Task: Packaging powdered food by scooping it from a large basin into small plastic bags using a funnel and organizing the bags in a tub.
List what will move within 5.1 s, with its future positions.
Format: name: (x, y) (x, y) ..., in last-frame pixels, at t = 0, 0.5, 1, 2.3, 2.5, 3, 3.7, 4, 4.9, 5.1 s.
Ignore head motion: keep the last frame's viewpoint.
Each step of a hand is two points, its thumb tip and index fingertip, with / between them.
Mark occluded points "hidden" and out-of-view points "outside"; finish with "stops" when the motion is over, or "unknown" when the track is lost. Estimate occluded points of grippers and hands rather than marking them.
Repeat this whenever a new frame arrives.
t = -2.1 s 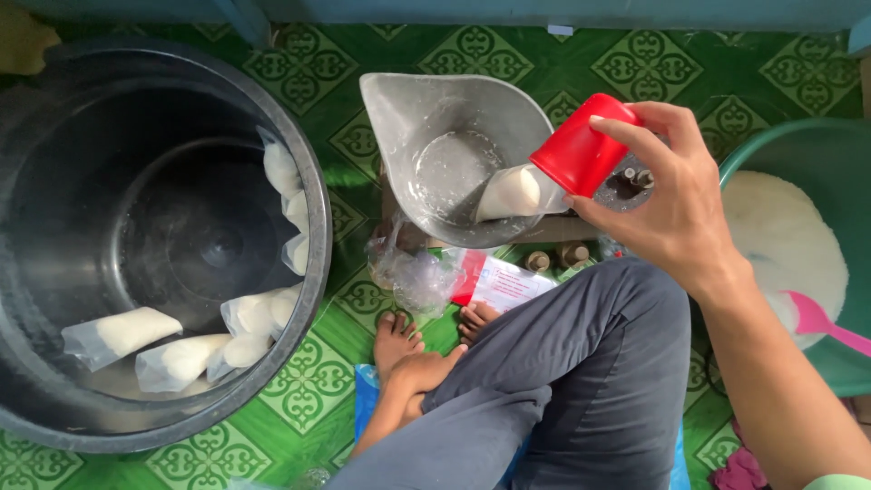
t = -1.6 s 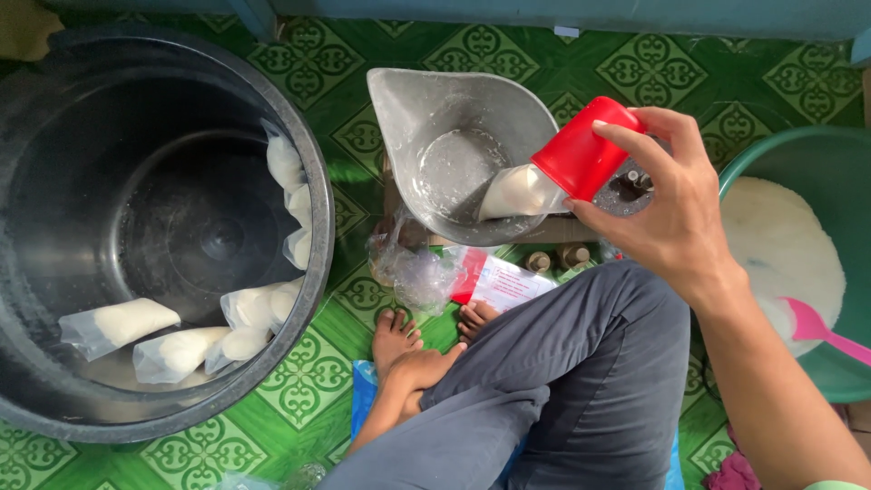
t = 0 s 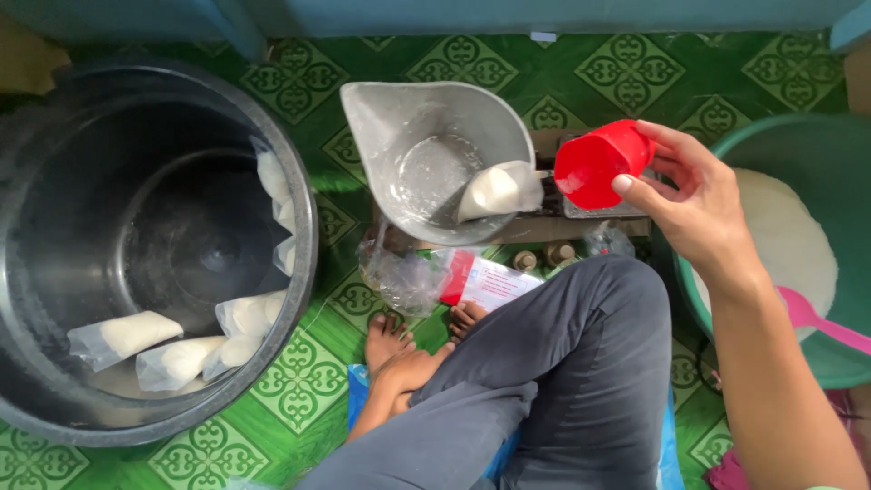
red plastic scoop cup: (602, 165) (783, 219) (813, 247) (851, 236) (846, 214) (687, 155) (508, 158) (486, 162) (516, 158) (552, 164)
left hand: (447, 347)/(426, 347) (437, 348)/(410, 355) (421, 342)/(406, 314) (414, 341)/(404, 323) (426, 353)/(412, 352) (434, 357)/(412, 379) (369, 329)/(374, 323) stops
right hand: (626, 188)/(639, 128) (809, 243)/(831, 199) (775, 276)/(827, 244) outside (869, 237)/outside (702, 192)/(734, 121) (510, 208)/(526, 128) (493, 212)/(505, 129) (528, 188)/(551, 117) (578, 184)/(593, 125)

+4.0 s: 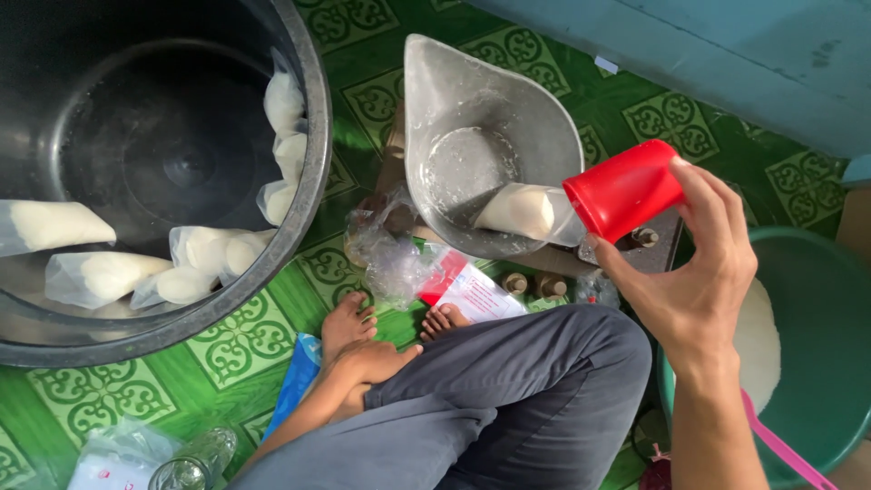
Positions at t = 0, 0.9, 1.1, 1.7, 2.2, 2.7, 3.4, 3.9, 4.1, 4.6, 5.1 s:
red plastic scoop cup: (625, 189) (639, 194) (666, 212) (838, 337) (812, 367) (766, 363) (843, 370) (844, 301) (812, 271) (716, 218) (642, 193)
left hand: (357, 302)/(363, 297) (359, 298)/(364, 295) (363, 304)/(367, 295) (408, 337)/(384, 337) (380, 307)/(380, 288) (395, 319)/(391, 290) (393, 330)/(385, 325) (408, 344)/(379, 348) (410, 347)/(377, 359) (412, 346)/(390, 339) (413, 347)/(384, 359)
right hand: (602, 244)/(675, 164) (642, 230)/(697, 166) (692, 243)/(725, 189) (839, 359)/outside (773, 379)/(829, 364) (755, 372)/(787, 356) (852, 394)/outside (863, 333)/outside (830, 304)/outside (721, 253)/(773, 189) (623, 237)/(678, 162)

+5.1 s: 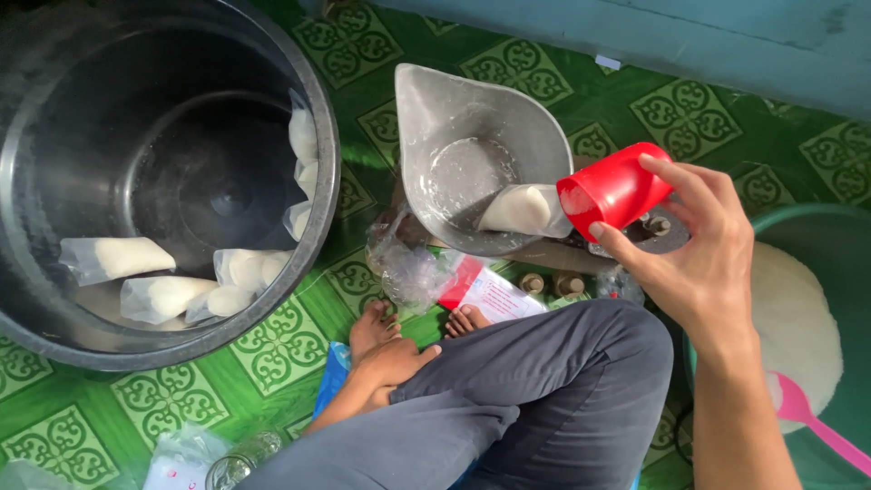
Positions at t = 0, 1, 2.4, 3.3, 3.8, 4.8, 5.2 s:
red plastic scoop cup: (614, 191) (587, 189) (647, 183) (643, 185) (643, 186) (616, 181) (601, 176)
left hand: (433, 352)/(408, 365) (436, 350)/(409, 366) (380, 300)/(385, 295) (398, 313)/(393, 314) (430, 334)/(407, 333) (437, 342)/(412, 347) (438, 342)/(411, 360)
right hand: (601, 234)/(645, 158) (572, 236)/(607, 165) (650, 219)/(697, 154) (646, 222)/(692, 158) (647, 223)/(690, 158) (606, 221)/(655, 150) (585, 222)/(626, 149)

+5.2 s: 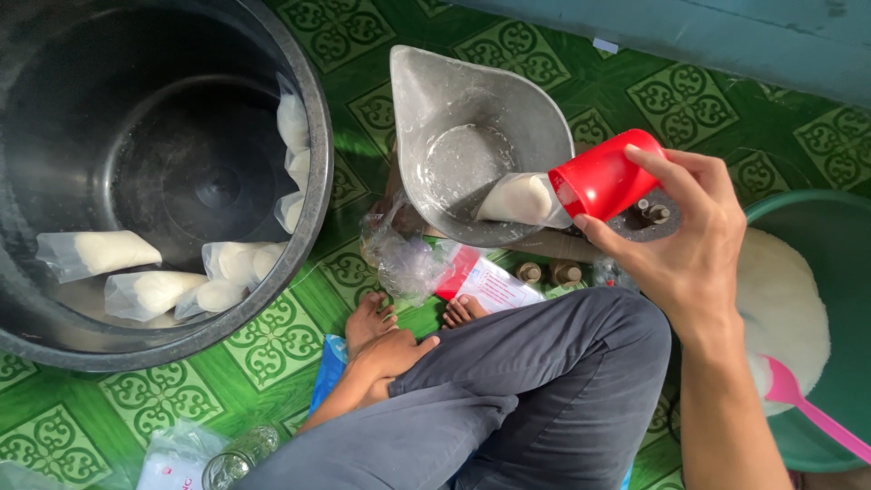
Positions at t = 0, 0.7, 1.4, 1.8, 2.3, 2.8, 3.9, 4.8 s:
red plastic scoop cup: (606, 176) (616, 178) (648, 185) (602, 176) (601, 173) (653, 174) (617, 179) (605, 178)
left hand: (432, 341)/(404, 359) (432, 339)/(403, 339) (400, 309)/(404, 316) (431, 341)/(405, 358) (431, 342)/(403, 356) (428, 336)/(398, 338) (432, 339)/(399, 332) (430, 342)/(404, 352)
right hand: (588, 223)/(633, 149) (610, 215)/(658, 144) (646, 222)/(696, 155) (586, 220)/(635, 147) (586, 217)/(635, 145) (656, 214)/(706, 145) (611, 215)/(658, 149) (591, 219)/(643, 148)

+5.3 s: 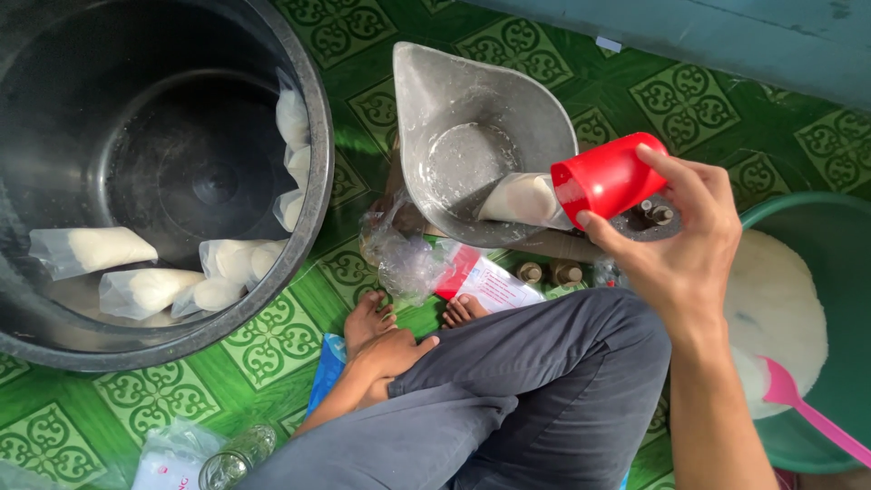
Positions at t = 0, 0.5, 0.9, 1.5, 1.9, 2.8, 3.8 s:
red plastic scoop cup: (607, 180) (680, 185) (684, 183) (610, 176) (645, 180) (612, 181) (684, 185)
right hand: (593, 220)/(644, 150) (686, 221)/(738, 156) (680, 223)/(740, 158) (592, 219)/(645, 147) (646, 217)/(696, 148) (596, 230)/(646, 156) (692, 227)/(742, 158)

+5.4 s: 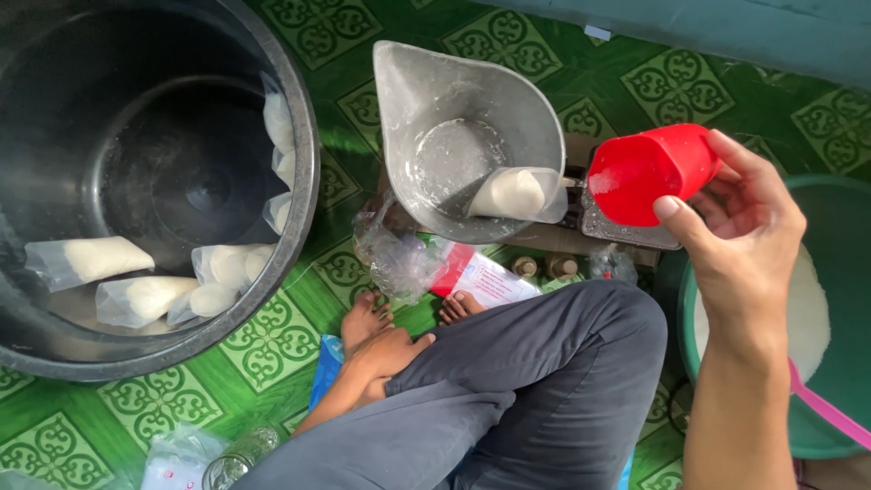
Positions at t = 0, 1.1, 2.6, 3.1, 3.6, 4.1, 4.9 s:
red plastic scoop cup: (652, 173) (739, 238) (711, 332) stops
small clear bag of white powder: (517, 195) (517, 195) (517, 195) (517, 195) (506, 197) (503, 197) (483, 180)
left hand: (429, 339)/(407, 337) (416, 337)/(390, 349) (409, 337)/(402, 339) (415, 339)/(392, 351) (419, 340)/(395, 353) (419, 340)/(401, 344) (414, 341)/(407, 326)
right hand: (667, 210)/(712, 141) (782, 276)/(823, 221) (826, 390)/(812, 372) (644, 298)/(664, 282) (543, 222)/(544, 211) (537, 216)/(536, 204) (513, 198)/(509, 188)

